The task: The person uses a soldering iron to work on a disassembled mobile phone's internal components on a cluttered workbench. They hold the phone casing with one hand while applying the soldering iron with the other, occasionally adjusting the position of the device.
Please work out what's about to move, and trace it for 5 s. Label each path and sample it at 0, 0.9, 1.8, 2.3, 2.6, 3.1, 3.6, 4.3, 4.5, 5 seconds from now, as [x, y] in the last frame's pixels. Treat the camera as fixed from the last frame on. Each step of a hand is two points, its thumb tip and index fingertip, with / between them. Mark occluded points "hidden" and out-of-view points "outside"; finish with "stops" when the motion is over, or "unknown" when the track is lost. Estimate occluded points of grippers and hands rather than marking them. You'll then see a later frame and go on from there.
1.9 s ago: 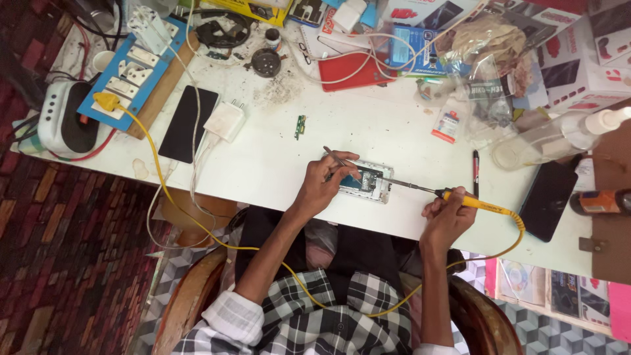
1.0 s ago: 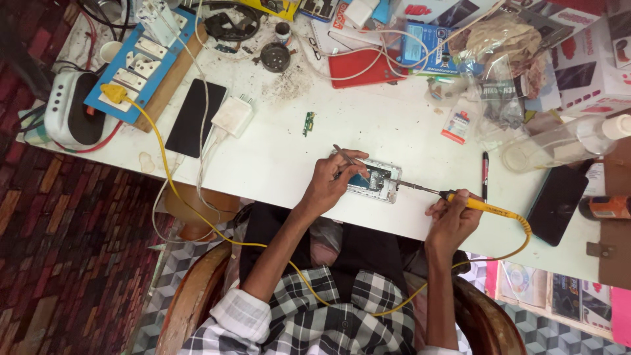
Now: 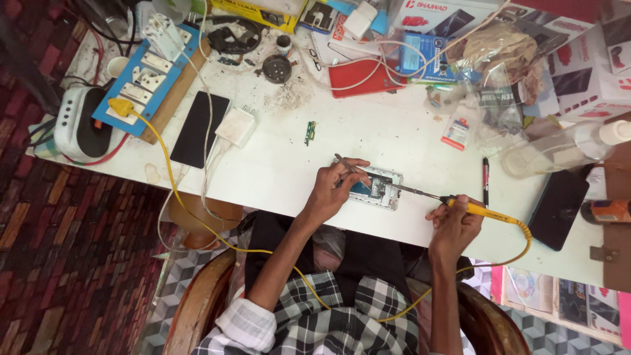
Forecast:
right hand: [466, 196]/[456, 200] [470, 195]/[458, 201] [468, 195]/[457, 200] [467, 195]/[456, 200] [469, 196]/[457, 202] [468, 198]/[459, 202] [468, 199]/[461, 202] [471, 199]/[461, 205] [472, 199]/[462, 203] [478, 200]/[468, 200]

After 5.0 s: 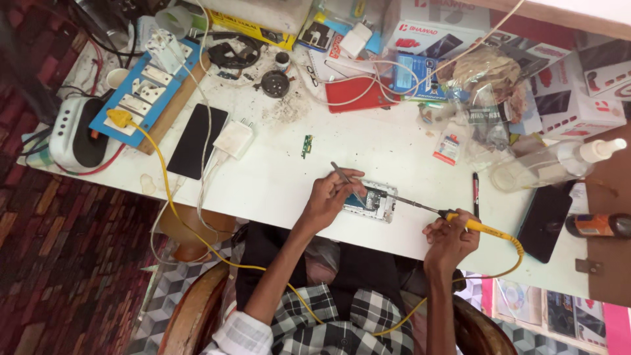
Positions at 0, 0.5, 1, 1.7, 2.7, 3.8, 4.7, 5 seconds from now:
yellow soldering iron: [456, 218] [482, 230] [495, 233] [495, 245] [457, 258] [441, 281] [446, 273] [440, 276]
metal tweezers: [346, 178] [264, 104] [254, 89] hidden [363, 230] [364, 241] [355, 258] [347, 256]
round dark metal disc: [275, 84] [275, 84] [275, 84] [349, 145] [375, 198] [376, 208] [372, 223] [360, 218]
left hand: [357, 184]/[364, 175] [278, 108]/[282, 106] [286, 99]/[234, 102] [356, 164]/[335, 132] [380, 218]/[363, 182] [379, 227]/[360, 193] [380, 247]/[357, 206] [369, 234]/[347, 203]
right hand: [465, 213]/[455, 212] [506, 228]/[486, 237] [514, 237]/[499, 249] [512, 243]/[499, 243] [457, 250]/[457, 252] [444, 274]/[451, 274] [455, 269]/[452, 263] [446, 273]/[452, 269]

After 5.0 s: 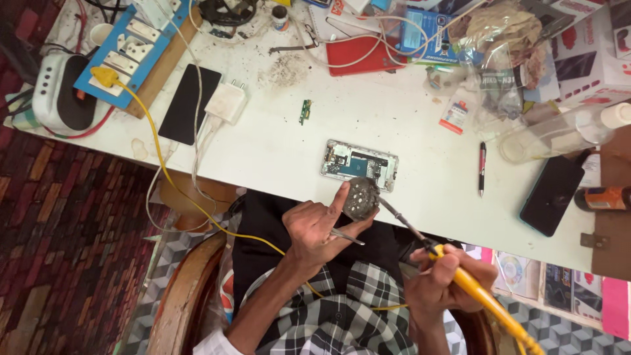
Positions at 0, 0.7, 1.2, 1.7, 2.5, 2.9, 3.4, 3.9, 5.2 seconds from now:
yellow soldering iron: [446, 260] [450, 254] [448, 263] [451, 250] [480, 206] [465, 201] [465, 196] stops
metal tweezers: [345, 237] [345, 244] [351, 244] [321, 230] [280, 210] [335, 260] [318, 206] [303, 146] [360, 150]
round dark metal disc: [360, 198] [363, 203] [369, 202] [333, 171] [295, 139] stops
left hand: [370, 214]/[346, 180] [371, 218]/[346, 187] [375, 225]/[354, 188] [343, 181]/[314, 156] [274, 177]/[276, 160] [351, 254]/[325, 226] [313, 193]/[329, 194] [300, 143]/[315, 114] [364, 149]/[366, 146]
right hand: [453, 259]/[460, 253] [453, 259]/[458, 245] [458, 258]/[456, 254] [463, 246]/[452, 243] [501, 198]/[483, 197] [478, 194]/[466, 194] [480, 189]/[464, 188] stops

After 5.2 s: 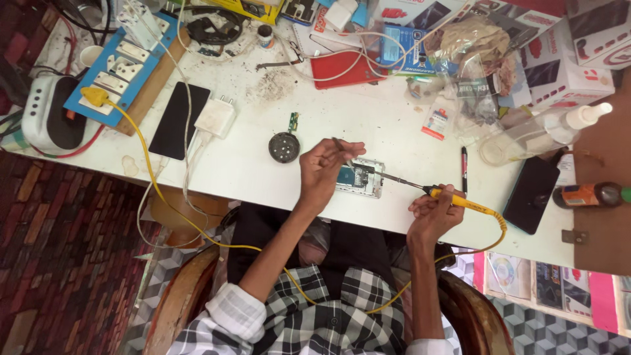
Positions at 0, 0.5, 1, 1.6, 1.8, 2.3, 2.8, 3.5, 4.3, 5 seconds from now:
metal tweezers: [344, 154] [336, 153] [342, 169] [335, 159] [335, 159] [336, 159] [336, 157] [341, 156] [318, 155] [334, 167]
left hand: [348, 153]/[350, 150] [338, 147]/[345, 139] [359, 160]/[365, 158] [340, 163]/[349, 162] [339, 165]/[347, 165] [339, 162]/[348, 164] [338, 162]/[347, 163] [341, 158]/[348, 167] [318, 167]/[270, 136] [331, 165]/[341, 173]

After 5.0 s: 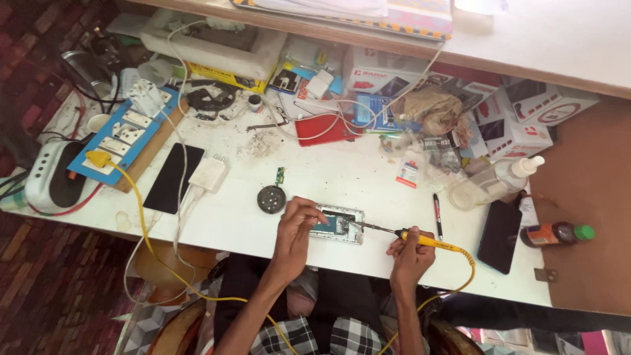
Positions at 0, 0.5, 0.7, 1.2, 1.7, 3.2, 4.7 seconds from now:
metal tweezers: [314, 215] [315, 209] [313, 207] [319, 208] [301, 200] [321, 213] [327, 215]
left hand: [310, 213]/[321, 220] [307, 203]/[317, 204] [312, 204]/[317, 192] [321, 206]/[325, 195] [303, 199]/[287, 178] [318, 205]/[320, 205] [328, 212]/[336, 213]

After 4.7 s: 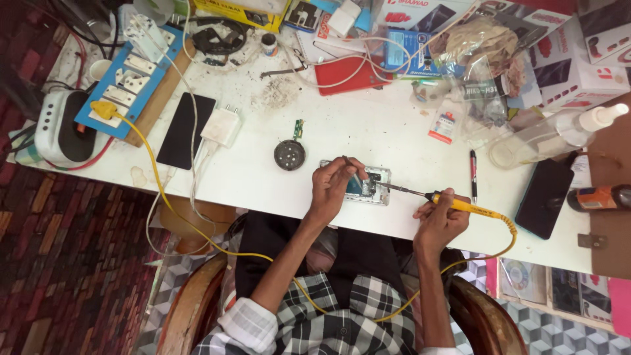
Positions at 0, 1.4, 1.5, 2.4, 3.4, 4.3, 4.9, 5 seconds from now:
left hand: [354, 166]/[363, 167] [342, 163]/[354, 174] [340, 163]/[351, 176] stops

